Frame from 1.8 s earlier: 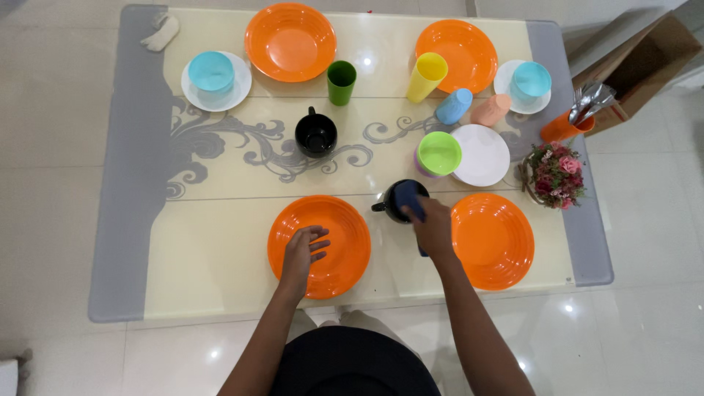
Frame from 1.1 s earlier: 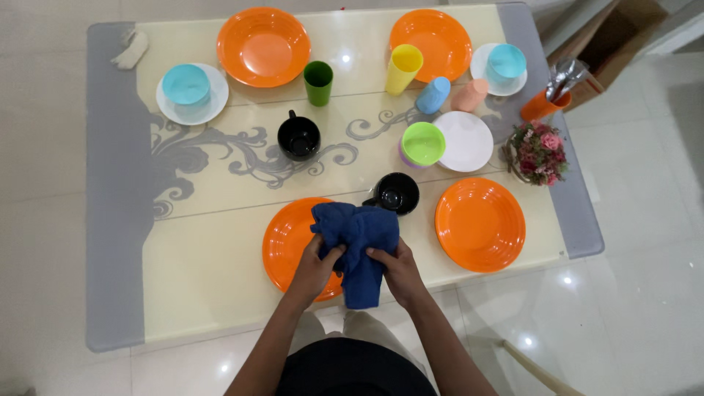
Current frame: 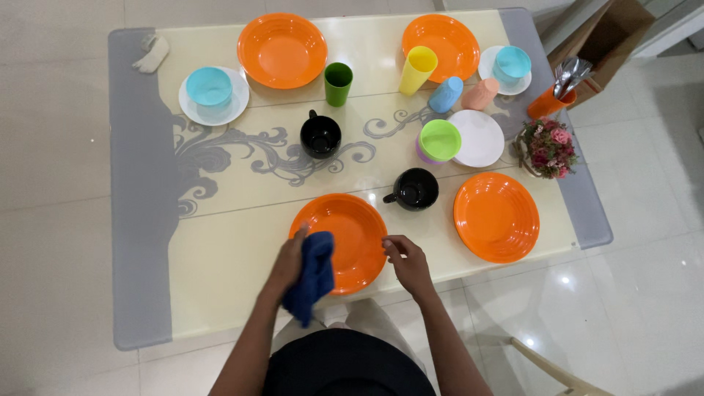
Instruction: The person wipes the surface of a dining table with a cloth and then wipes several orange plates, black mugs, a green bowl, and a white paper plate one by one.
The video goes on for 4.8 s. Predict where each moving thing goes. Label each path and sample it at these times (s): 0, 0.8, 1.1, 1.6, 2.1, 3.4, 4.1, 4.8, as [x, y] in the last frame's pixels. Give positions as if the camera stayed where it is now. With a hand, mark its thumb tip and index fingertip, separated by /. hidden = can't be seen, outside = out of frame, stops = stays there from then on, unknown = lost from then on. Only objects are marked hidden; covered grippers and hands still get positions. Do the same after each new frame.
blue cloth: [311, 275] [286, 303] [285, 300] [279, 298] [265, 304] [265, 303] [264, 301] [318, 269]
orange plate: [339, 243] [338, 243] [338, 242] [328, 241] [315, 249] [313, 251] [312, 250] [316, 254]
left hand: [308, 235]/[313, 248] [288, 267]/[274, 246] [284, 265]/[276, 245] [277, 263]/[276, 246] [263, 270]/[262, 253] [259, 267]/[263, 255] [257, 267]/[259, 255] [308, 253]/[309, 251]
right hand: [385, 242]/[381, 240] [378, 233]/[382, 224] [380, 233]/[385, 224] [374, 231]/[375, 226] [362, 241]/[364, 236] [361, 243]/[363, 238] [360, 244]/[364, 237] [320, 253]/[322, 253]

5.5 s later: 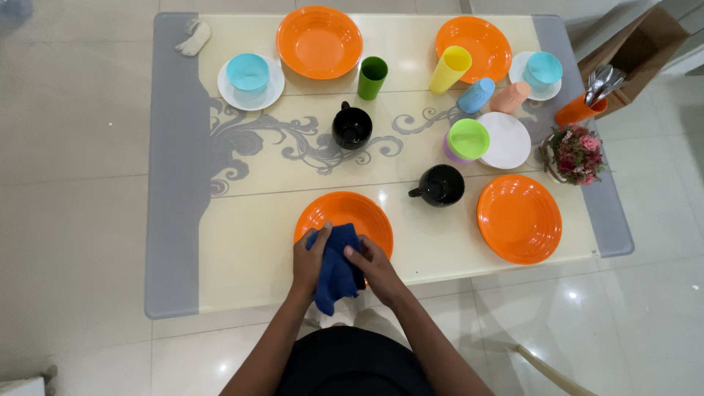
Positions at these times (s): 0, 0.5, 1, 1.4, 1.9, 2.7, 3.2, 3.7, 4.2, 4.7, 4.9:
blue cloth: [337, 264] [417, 229] [477, 201] [479, 189] [479, 191] [487, 186] [440, 178] [358, 217] [356, 244] [385, 246] [416, 226]
light green bowl: [468, 139] [468, 139] [468, 139] [468, 139] [458, 140] [443, 137] [399, 169] [358, 216] [353, 230] [354, 229] [349, 224]
left hand: [332, 227]/[334, 237] [409, 224]/[399, 215] [481, 196]/[465, 194] [491, 183]/[471, 184] [449, 144]/[435, 155] [426, 142]/[420, 139] [384, 162]/[375, 172] [337, 204]/[336, 200] [344, 218]/[343, 220] [347, 208]/[347, 206] [321, 201]/[333, 201]
right hand: [346, 248]/[341, 242] [435, 223]/[424, 216] [484, 201]/[475, 194] [488, 188]/[472, 187] [496, 180]/[480, 178] [507, 175]/[490, 171] [472, 181]/[464, 169] [351, 245]/[356, 227] [350, 244]/[359, 239] [393, 230]/[377, 231] [431, 220]/[417, 211]

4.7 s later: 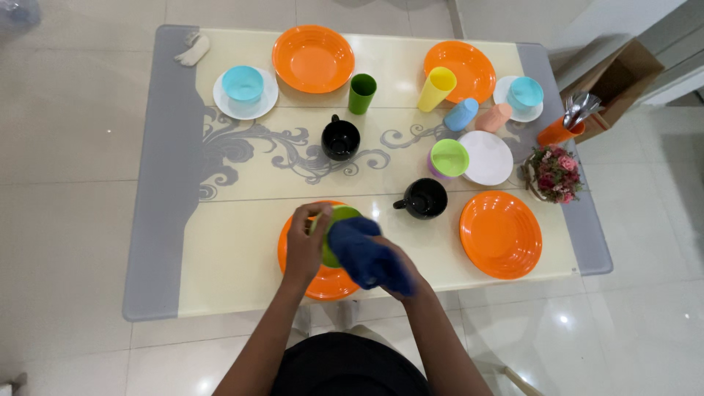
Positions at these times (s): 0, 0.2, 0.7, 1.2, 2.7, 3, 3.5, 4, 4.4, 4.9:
blue cloth: [367, 253] [397, 234] [349, 225] [341, 239] [349, 245] [358, 236] [343, 264] [333, 263] [330, 270] [353, 247]
light green bowl: [337, 233] [332, 229] [328, 224] [323, 224] [352, 214] [360, 210] [337, 219] [331, 222] [313, 235] [313, 226]
left hand: [330, 212]/[331, 211] [306, 204]/[318, 206] [317, 210]/[323, 209] [326, 213]/[331, 205] [332, 216]/[353, 214] [337, 210]/[363, 211] [315, 222]/[347, 219] [306, 225]/[343, 229] [300, 241]/[325, 240] [302, 233]/[325, 232]
right hand: [376, 237]/[361, 238] [411, 228]/[399, 220] [334, 254]/[328, 229] [350, 242]/[334, 258] [366, 246]/[339, 230] [336, 266]/[341, 221] [349, 252]/[336, 241] [335, 266]/[329, 250] [336, 249]/[323, 244] [336, 249]/[329, 233]

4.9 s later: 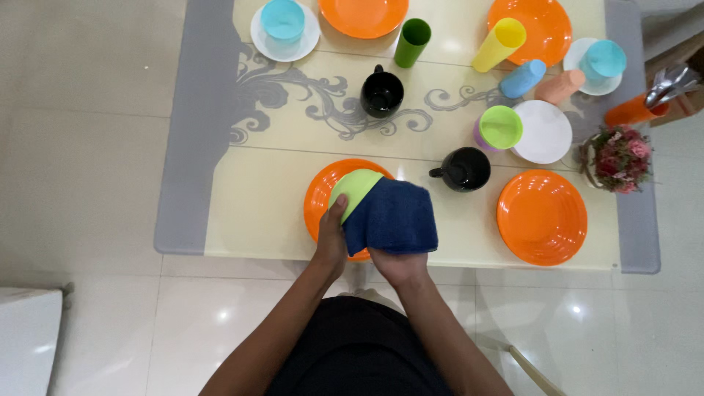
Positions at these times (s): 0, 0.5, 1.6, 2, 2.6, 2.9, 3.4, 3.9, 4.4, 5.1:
blue cloth: [393, 217] [368, 218] [383, 232] [405, 231] [393, 227] [388, 214] [378, 214] [366, 209] [361, 216] [360, 214]
light green bowl: [354, 190] [355, 190] [350, 200] [357, 209] [362, 224] [365, 231] [358, 231] [353, 231] [348, 230] [347, 228]
left hand: [342, 196]/[364, 197] [346, 203]/[363, 190] [342, 209]/[351, 191] [367, 235]/[344, 184] [374, 255]/[355, 193] [377, 264]/[368, 200] [379, 240]/[355, 181] [383, 242]/[321, 176] [370, 240]/[322, 190] [372, 248]/[318, 186]
right hand: [375, 217]/[368, 199] [362, 209]/[365, 188] [368, 210]/[358, 198] [385, 217]/[367, 204] [396, 200]/[378, 203] [388, 197]/[378, 201] [365, 197]/[376, 183] [347, 220]/[357, 200] [363, 228]/[361, 215] [357, 215]/[358, 203]

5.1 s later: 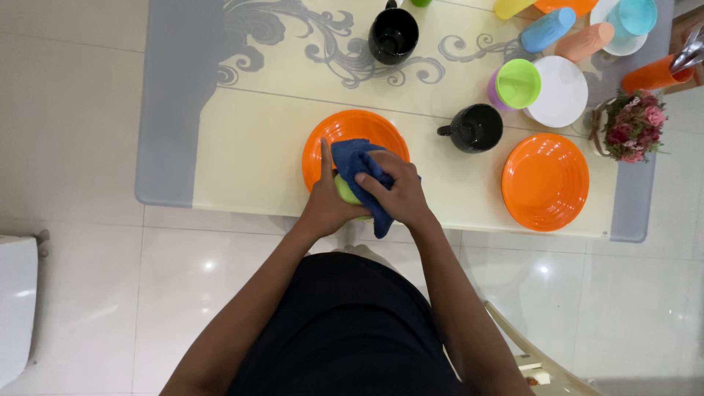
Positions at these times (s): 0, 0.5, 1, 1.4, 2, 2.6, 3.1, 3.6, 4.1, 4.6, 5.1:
blue cloth: [364, 176] [384, 178] [380, 176] [386, 176] [366, 182] [369, 182] [372, 181] [371, 195] [362, 191] [357, 183] [375, 162]
light green bowl: [348, 190] [365, 200] [353, 194] [352, 179] [339, 180] [333, 172] [351, 190] [341, 176] [347, 202] [325, 175] [350, 172]
left hand: [374, 212]/[317, 143] [371, 207]/[331, 164] [347, 172]/[367, 172] [326, 162]/[355, 166] [344, 175]/[353, 167] [347, 170]/[307, 133] [354, 170]/[371, 173] [346, 173]/[333, 138] [332, 167]/[361, 166] [327, 170]/[323, 136] [340, 166]/[359, 151]
right hand: [361, 177]/[362, 164] [395, 164]/[383, 169] [373, 175]/[372, 166] [383, 163]/[382, 156] [356, 169]/[360, 174] [357, 171]/[365, 175] [374, 161]/[365, 159] [373, 175]/[375, 176] [349, 177]/[349, 146] [375, 177]/[366, 158] [390, 149]/[381, 134]

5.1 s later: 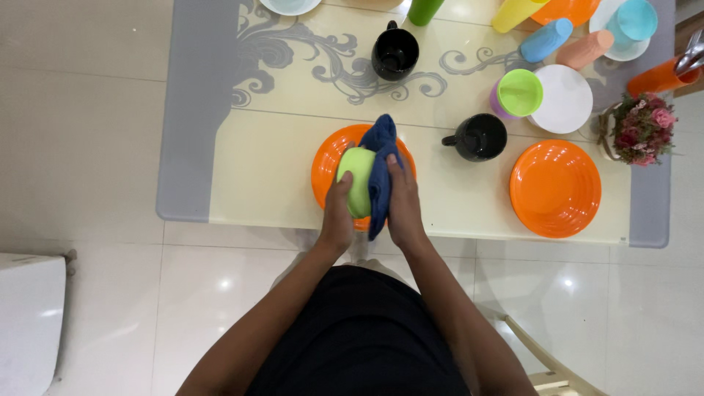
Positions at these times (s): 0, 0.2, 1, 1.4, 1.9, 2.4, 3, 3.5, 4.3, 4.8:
blue cloth: [380, 171] [366, 193] [363, 187] [362, 202] [355, 188] [348, 190] [368, 178] [380, 202] [369, 225] [384, 199]
light green bowl: [356, 180] [340, 178] [340, 185] [340, 172] hidden hidden [356, 199] [363, 191] [359, 186] [368, 195]
left hand: [346, 174]/[365, 161] [330, 172]/[338, 147] [337, 180]/[344, 152] [330, 176]/[338, 142] [334, 170]/[349, 152] [316, 166]/[370, 174] [354, 183]/[372, 195] [378, 219]/[367, 176] [376, 187]/[363, 150] [388, 179]/[377, 165]
right hand: [393, 157]/[385, 144] [377, 169]/[363, 173] [378, 165]/[367, 167] [375, 178]/[366, 193] [361, 175]/[361, 157] [342, 217]/[339, 191] [375, 167]/[368, 163] [393, 167]/[368, 170] [365, 194]/[359, 201] [377, 189]/[376, 188]

